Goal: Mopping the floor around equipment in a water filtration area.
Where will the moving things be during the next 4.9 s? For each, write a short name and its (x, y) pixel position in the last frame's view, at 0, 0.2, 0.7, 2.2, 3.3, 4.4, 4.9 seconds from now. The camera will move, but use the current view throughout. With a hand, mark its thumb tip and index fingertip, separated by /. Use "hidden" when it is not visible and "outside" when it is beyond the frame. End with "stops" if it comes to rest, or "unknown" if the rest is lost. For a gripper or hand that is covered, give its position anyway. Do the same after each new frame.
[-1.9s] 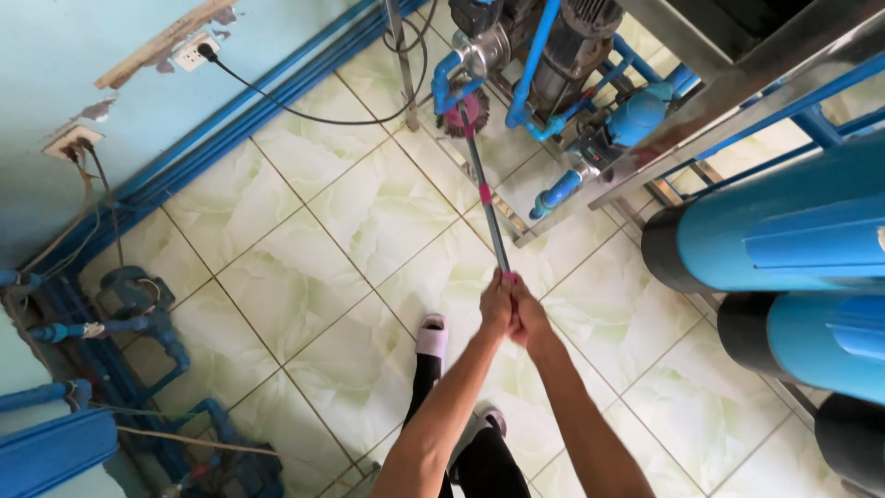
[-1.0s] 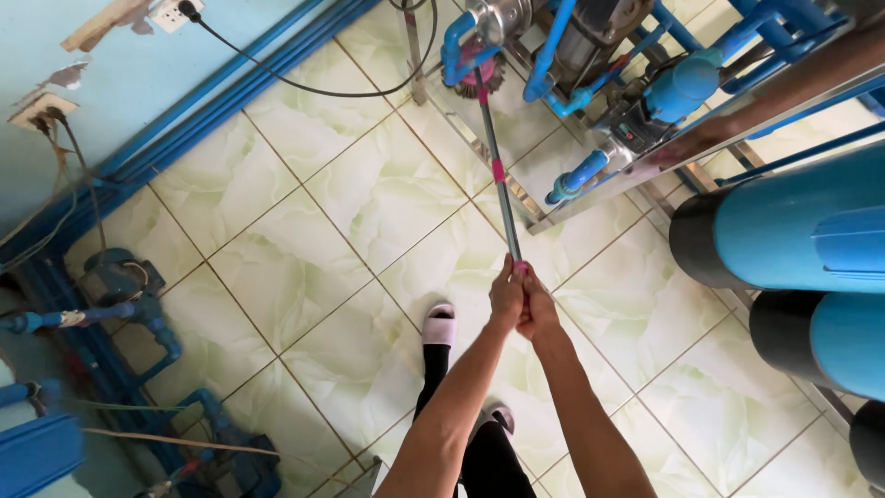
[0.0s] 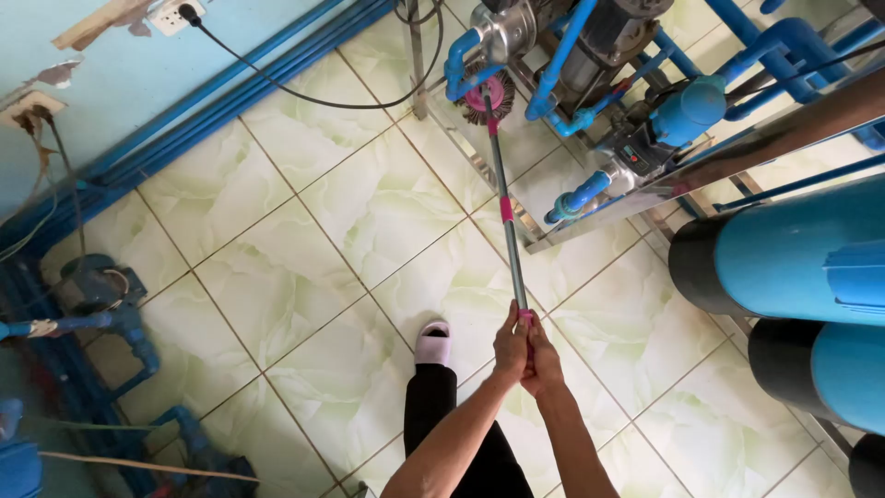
pink and gray spin mop: (506, 209) (507, 175) (512, 203) (532, 225) (517, 218) (494, 185) (482, 169)
left hand: (525, 313)/(515, 298) (523, 278)/(514, 265) (547, 313)/(536, 297) (580, 311)/(563, 299) (551, 323)/(537, 306) (496, 283)/(490, 269) (467, 269)/(465, 257)
right hand: (535, 326)/(529, 310) (532, 285)/(526, 271) (560, 322)/(550, 308) (596, 316)/(580, 312) (565, 331)/(552, 316) (506, 297)/(500, 280) (478, 285)/(476, 269)

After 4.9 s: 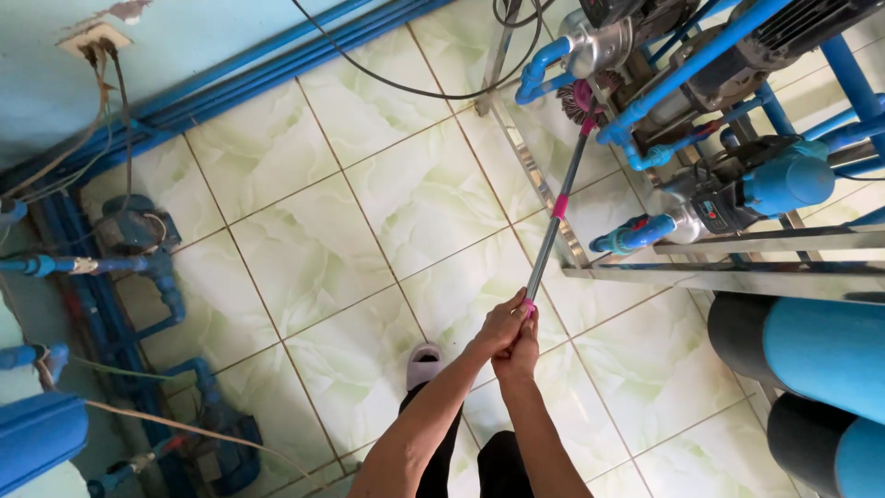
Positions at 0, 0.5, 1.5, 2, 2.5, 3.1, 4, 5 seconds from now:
pink and gray spin mop: (560, 206) (547, 201) (560, 193) (558, 191) (557, 203) (561, 201) (611, 232) (593, 168)
left hand: (527, 305)/(524, 289) (510, 302)/(509, 287) (541, 310)/(538, 297) (548, 300)/(544, 288) (549, 313)/(547, 300) (558, 313)/(555, 298) (616, 326)/(592, 309) (601, 286)/(587, 265)
right hand: (533, 320)/(532, 302) (518, 314)/(519, 297) (552, 324)/(546, 308) (556, 313)/(551, 296) (562, 322)/(555, 307) (570, 324)/(562, 321) (643, 343)/(636, 324) (603, 296)/(598, 278)

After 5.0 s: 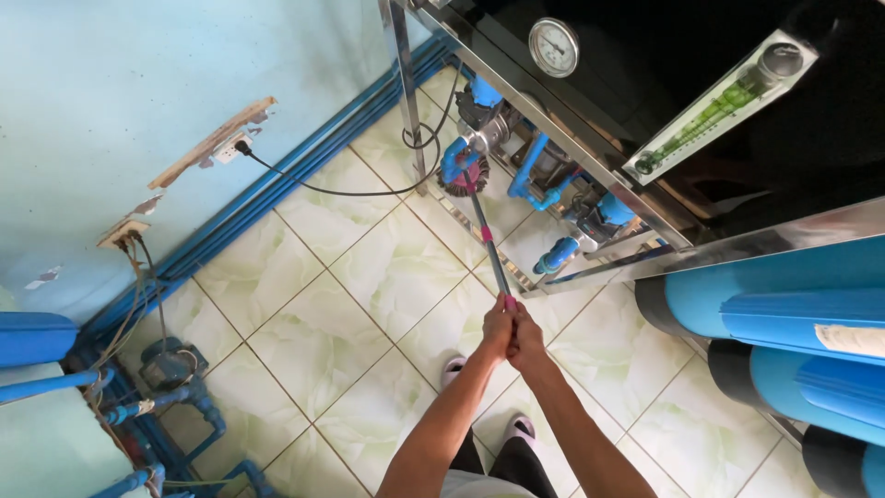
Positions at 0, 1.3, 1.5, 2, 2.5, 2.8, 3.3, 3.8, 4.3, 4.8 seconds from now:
pink and gray spin mop: (487, 235) (497, 256) (494, 260) (450, 266) (433, 277) (440, 278) (478, 259) (483, 256) (488, 264) (483, 274)
left hand: (513, 307)/(505, 295) (509, 323)/(505, 309) (497, 321)/(498, 315) (437, 322)/(442, 331) (387, 345)/(384, 354) (378, 346)/(374, 358) (409, 317)/(414, 323) (411, 320)/(421, 305) (415, 337)/(421, 319) (433, 338)/(436, 335)
right hand: (517, 313)/(513, 301) (513, 332)/(505, 321) (506, 334)/(494, 336) (453, 340)/(447, 341) (401, 319)/(391, 324) (396, 327)/(384, 331) (427, 305)/(420, 307) (429, 303)/(426, 306) (430, 319)/(432, 318) (431, 339)/(444, 338)

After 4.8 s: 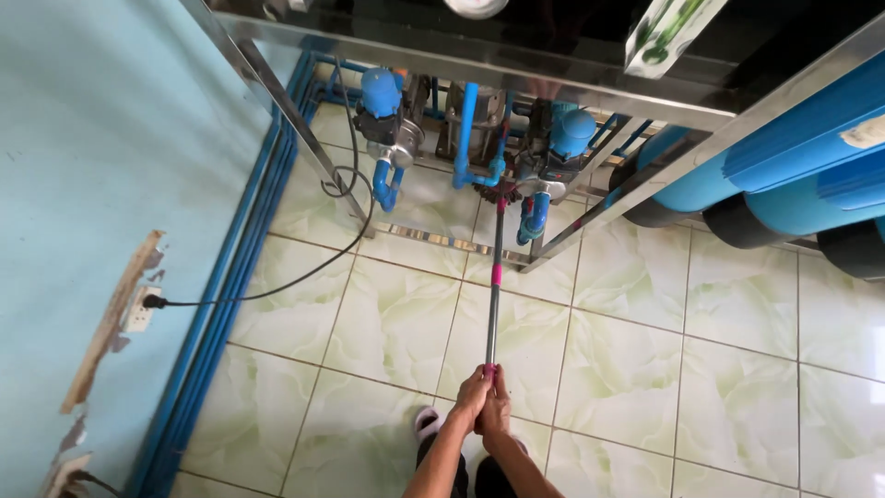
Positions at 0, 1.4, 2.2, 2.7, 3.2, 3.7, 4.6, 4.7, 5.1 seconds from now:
pink and gray spin mop: (496, 277) (500, 301) (476, 264) (459, 267) (459, 277) (492, 279) (503, 240) (505, 238) (527, 253)
left hand: (491, 371)/(490, 365) (498, 409)/(494, 398) (484, 364)/(478, 356) (478, 366)/(472, 356) (481, 371)/(501, 377) (550, 349)/(535, 340) (584, 276)/(578, 282) (589, 278)/(586, 285) (598, 297)/(595, 295)
right hand: (490, 374)/(498, 363) (501, 415)/(509, 399) (488, 366)/(494, 351) (482, 365)/(487, 349) (491, 374)/(496, 358) (558, 352)/(550, 332) (577, 287)/(560, 283) (578, 293)/(563, 290) (601, 309)/(586, 290)

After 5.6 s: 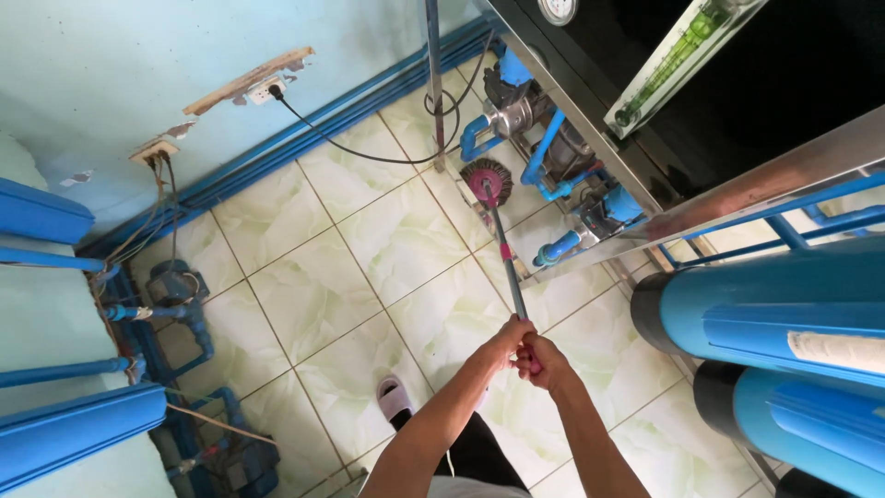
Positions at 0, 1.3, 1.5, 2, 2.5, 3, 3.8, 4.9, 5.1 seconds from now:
pink and gray spin mop: (506, 253) (438, 385) (430, 396) (427, 347) (427, 295) (407, 275) (405, 313) (433, 382) (445, 368)
left hand: (535, 327)/(527, 319) (475, 465)/(471, 455) (459, 461)/(464, 469) (445, 428)/(447, 425) (430, 379)/(428, 372) (393, 362)/(392, 346) (375, 404)/(377, 378) (423, 477)/(425, 459) (440, 455)/(438, 440)
right hand: (520, 334)/(522, 342) (461, 484)/(453, 490) (451, 476)/(441, 488) (445, 425)/(438, 417) (431, 379)/(424, 368) (389, 364)/(390, 350) (375, 405)/(377, 388) (421, 481)/(419, 465) (440, 453)/(431, 454)

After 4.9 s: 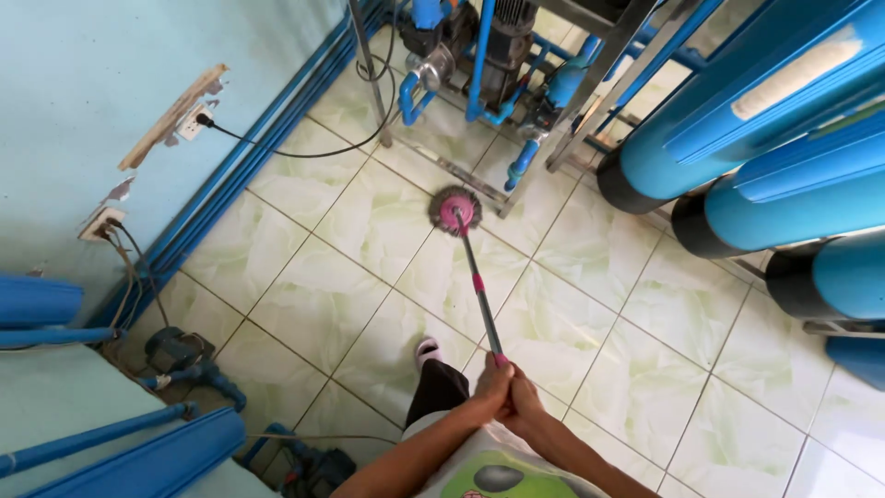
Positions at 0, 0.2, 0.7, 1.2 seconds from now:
pink and gray spin mop: (478, 284) (483, 270) (458, 266) (443, 229)
left hand: (507, 358)/(500, 350) (511, 340)/(503, 335) (486, 340)/(476, 330) (463, 311)/(454, 303)
right hand: (506, 365)/(498, 356) (511, 338)/(503, 344) (489, 342)/(478, 346) (466, 317)/(460, 310)

